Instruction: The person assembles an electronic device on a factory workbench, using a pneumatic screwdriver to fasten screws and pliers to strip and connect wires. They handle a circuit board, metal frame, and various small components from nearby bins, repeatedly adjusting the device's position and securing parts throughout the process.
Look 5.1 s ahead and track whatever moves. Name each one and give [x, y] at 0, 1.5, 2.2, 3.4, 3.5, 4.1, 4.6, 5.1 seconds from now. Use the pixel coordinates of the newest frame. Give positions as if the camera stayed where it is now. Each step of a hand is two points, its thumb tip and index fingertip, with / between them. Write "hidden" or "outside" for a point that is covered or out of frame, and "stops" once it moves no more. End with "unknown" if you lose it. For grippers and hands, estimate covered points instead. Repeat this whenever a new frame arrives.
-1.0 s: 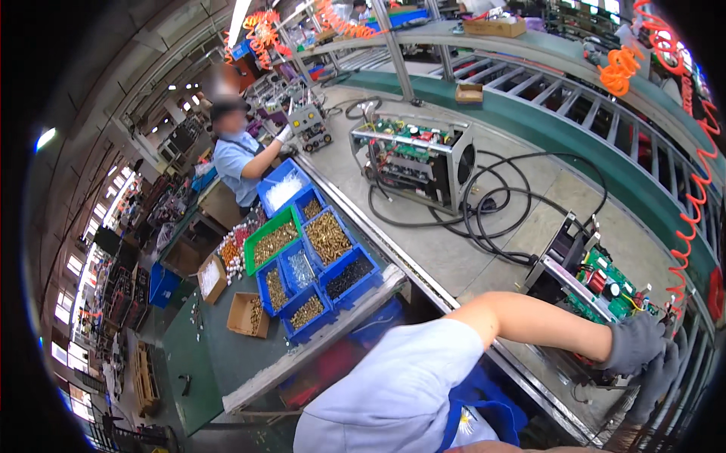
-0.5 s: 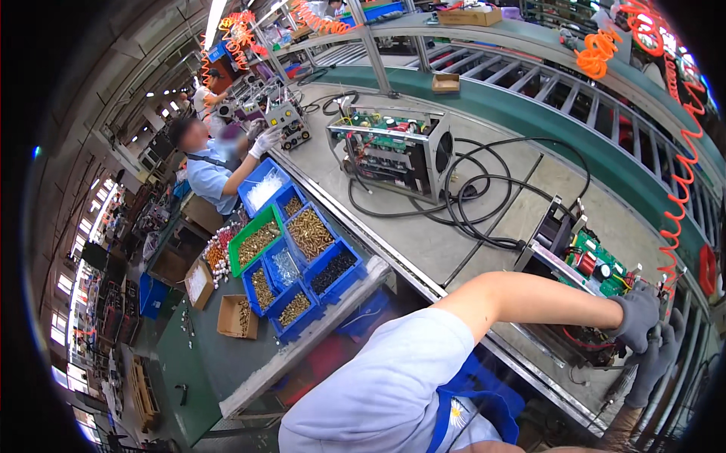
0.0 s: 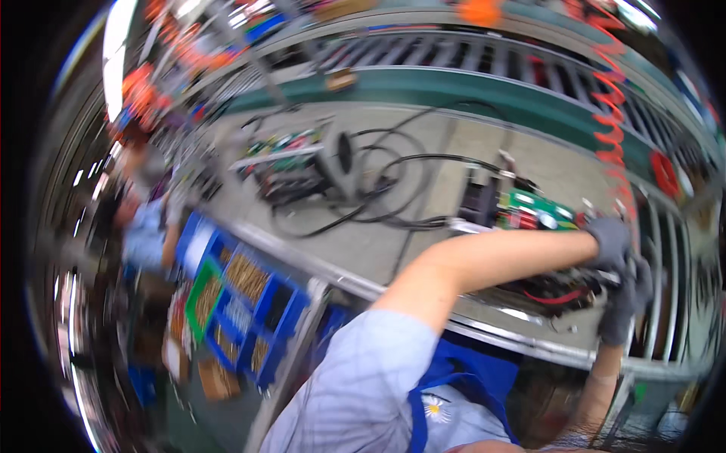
metal-framed device with green circuit boards: [531, 232] [540, 249] [539, 247] [527, 241] [529, 239] [528, 243] [539, 235] [537, 235]
left hand: [622, 278]/[615, 256] [617, 263]/[616, 255] [628, 262]/[625, 258] [632, 276]/[629, 267] [632, 274]/[629, 266] [629, 269]/[629, 261] [626, 273]/[618, 259] [625, 268]/[637, 241]
right hand: [629, 266]/[630, 254] [582, 294]/[572, 297] [594, 292]/[595, 285] [603, 291]/[598, 290] [606, 292]/[600, 292] [634, 277]/[644, 260] [637, 265]/[639, 243] [631, 251]/[635, 228]

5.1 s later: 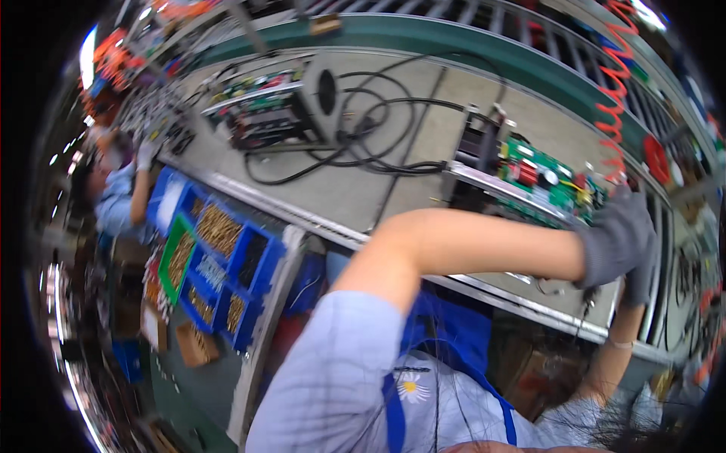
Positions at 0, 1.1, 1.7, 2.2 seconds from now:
metal-framed device with green circuit boards: [528, 193] [525, 213] stops
left hand: [619, 241]/[633, 218] [417, 248]/[408, 206] [227, 223]/[229, 220] [209, 223]/[211, 216]
right hand: [623, 227]/[629, 206] [610, 268]/[628, 251] [277, 360]/[253, 345] [335, 294]/[330, 281]

